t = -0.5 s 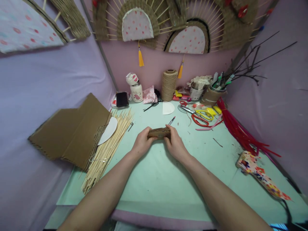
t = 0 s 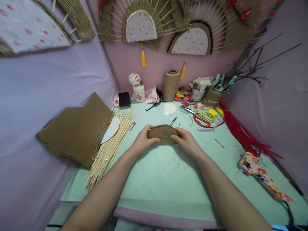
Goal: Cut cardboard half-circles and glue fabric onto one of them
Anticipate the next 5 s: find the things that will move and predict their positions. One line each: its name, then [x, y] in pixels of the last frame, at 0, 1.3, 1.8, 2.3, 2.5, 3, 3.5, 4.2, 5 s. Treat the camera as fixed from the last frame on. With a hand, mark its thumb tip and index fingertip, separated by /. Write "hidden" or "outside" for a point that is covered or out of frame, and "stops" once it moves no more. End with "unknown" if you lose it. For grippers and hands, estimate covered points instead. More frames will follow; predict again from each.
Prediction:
cardboard half-circle with printed markings: [163, 132] [164, 137] [164, 136] [164, 136] [162, 130] [164, 131] [167, 137] [171, 128] [170, 134]
left hand: [159, 140]/[155, 131] [159, 140]/[160, 135] [157, 140]/[155, 139] [157, 140]/[154, 139] [156, 136]/[155, 130] [159, 136]/[158, 127] [162, 140]/[161, 133] [176, 123]/[173, 120] [160, 128]/[163, 127]
right hand: [171, 135]/[170, 133] [170, 138]/[170, 136] [170, 139]/[170, 128] [170, 138]/[171, 127] [172, 136]/[174, 125] [174, 135]/[174, 132] [173, 136]/[172, 134] [179, 128]/[178, 127] [174, 131]/[174, 132]

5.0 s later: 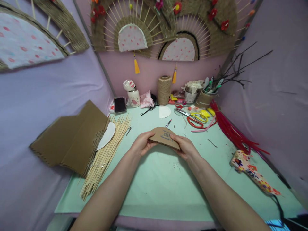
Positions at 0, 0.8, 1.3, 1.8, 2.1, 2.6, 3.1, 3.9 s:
cardboard half-circle with printed markings: [165, 137] [159, 142] [159, 143] [160, 143] [159, 143] [159, 145] [160, 148] [159, 132]
left hand: [155, 132]/[158, 131] [149, 144]/[152, 141] [150, 146]/[152, 144] [148, 146]/[152, 144] [148, 145]/[151, 143] [148, 146]/[150, 143] [151, 147]/[153, 144] [160, 129]/[160, 129]
right hand: [169, 135]/[169, 135] [166, 142]/[165, 140] [167, 144]/[166, 145] [167, 145]/[167, 146] [167, 144]/[165, 143] [166, 147]/[166, 147] [165, 148]/[163, 149] [165, 138]/[163, 137]

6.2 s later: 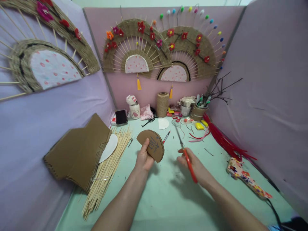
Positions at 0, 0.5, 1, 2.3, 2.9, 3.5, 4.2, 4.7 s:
cardboard half-circle with printed markings: [152, 144] [150, 144] [153, 146] [153, 146] [156, 148] [158, 149] [161, 150] [164, 151]
large scissors with red and yellow handles: [185, 152] [169, 163] [172, 166] [174, 164] [176, 163] [179, 162] [184, 164] [189, 163]
left hand: [149, 139]/[151, 137] [147, 138]/[151, 136] [150, 140]/[154, 138] [151, 141]/[154, 139] [153, 142]/[156, 140] [156, 143]/[157, 141] [161, 144]/[161, 143] [163, 145]/[163, 143]
right hand: [176, 155]/[179, 154] [162, 171]/[168, 169] [166, 168]/[174, 174] [167, 167]/[173, 174] [169, 166]/[175, 172] [171, 166]/[178, 171] [176, 167]/[184, 173] [180, 163]/[189, 171]

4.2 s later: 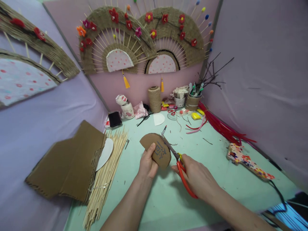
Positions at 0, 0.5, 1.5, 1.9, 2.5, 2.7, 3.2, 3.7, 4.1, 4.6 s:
cardboard half-circle with printed markings: [156, 148] [159, 149] [163, 152] [172, 158] [175, 161] [176, 161] [153, 148] [149, 146] [153, 144] [144, 141]
large scissors with red and yellow handles: [180, 161] [185, 159] [190, 157] [195, 145] [197, 156] [204, 149] [178, 143] [168, 140] [171, 136] [171, 154]
left hand: [156, 142]/[156, 141] [158, 143]/[158, 141] [165, 149]/[165, 145] [176, 158]/[176, 153] [179, 167]/[181, 160] [179, 168]/[181, 160] [150, 141]/[153, 139] [149, 140]/[152, 138] [161, 146]/[160, 142] [150, 141]/[147, 138]
right hand: [174, 164]/[182, 168] [178, 159]/[188, 166] [184, 163]/[198, 167] [188, 157]/[192, 157] [199, 171]/[195, 157] [195, 163]/[195, 154] [165, 149]/[174, 149] [156, 149]/[164, 144] [160, 146]/[169, 141] [164, 162]/[170, 159]

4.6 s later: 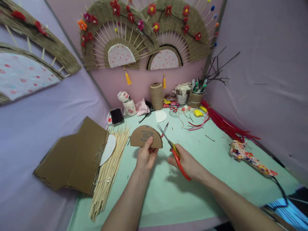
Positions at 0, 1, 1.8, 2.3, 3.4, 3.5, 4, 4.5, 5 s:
cardboard half-circle with printed markings: [146, 137] [145, 138] [150, 138] [170, 151] [154, 137] [155, 137] [148, 136] [151, 141] [152, 141]
large scissors with red and yellow handles: [173, 150] [171, 154] [180, 139] [173, 136] [183, 136] [183, 136] [182, 142] [192, 157] [193, 158]
left hand: [152, 138]/[149, 134] [152, 137]/[148, 135] [161, 140]/[157, 136] [175, 158]/[173, 149] [153, 138]/[150, 132] [153, 138]/[150, 132] [145, 137]/[142, 131] [149, 142]/[144, 131] [150, 142]/[146, 131]
right hand: [167, 158]/[173, 155] [166, 155]/[175, 160] [171, 142]/[175, 145] [173, 149]/[173, 141] [167, 134]/[176, 138] [167, 135]/[175, 139] [173, 146]/[176, 148] [186, 168]/[194, 161] [187, 164]/[199, 164]

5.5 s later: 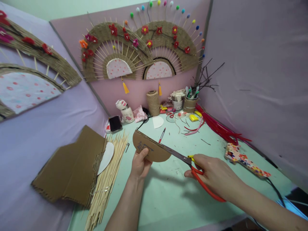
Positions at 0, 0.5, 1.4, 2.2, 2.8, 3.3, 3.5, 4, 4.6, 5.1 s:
cardboard half-circle with printed markings: [150, 148] [154, 149] [159, 150] [148, 144] [153, 147] [161, 148] [158, 141] [157, 146] [162, 143] [175, 125]
plain cardboard half-circle: hidden hidden hidden hidden hidden hidden hidden [157, 142] [162, 151] [160, 143]
large scissors with red and yellow handles: [191, 164] [191, 164] [186, 155] [174, 131] [169, 125] stops
left hand: [147, 148]/[145, 139] [151, 149]/[149, 140] [155, 150]/[155, 143] [146, 142]/[144, 140] [153, 144]/[152, 143] [163, 152]/[161, 147] [153, 145]/[152, 141] [153, 151]/[153, 147] [156, 147]/[152, 141] [153, 148]/[148, 141]
right hand: [185, 168]/[203, 173] [186, 172]/[199, 172] [181, 158]/[189, 163] [176, 135]/[178, 134] [169, 125]/[172, 121] [165, 136]/[163, 136] [167, 135]/[166, 135] [164, 150]/[160, 133] [167, 146]/[166, 133] [180, 124]/[169, 127]

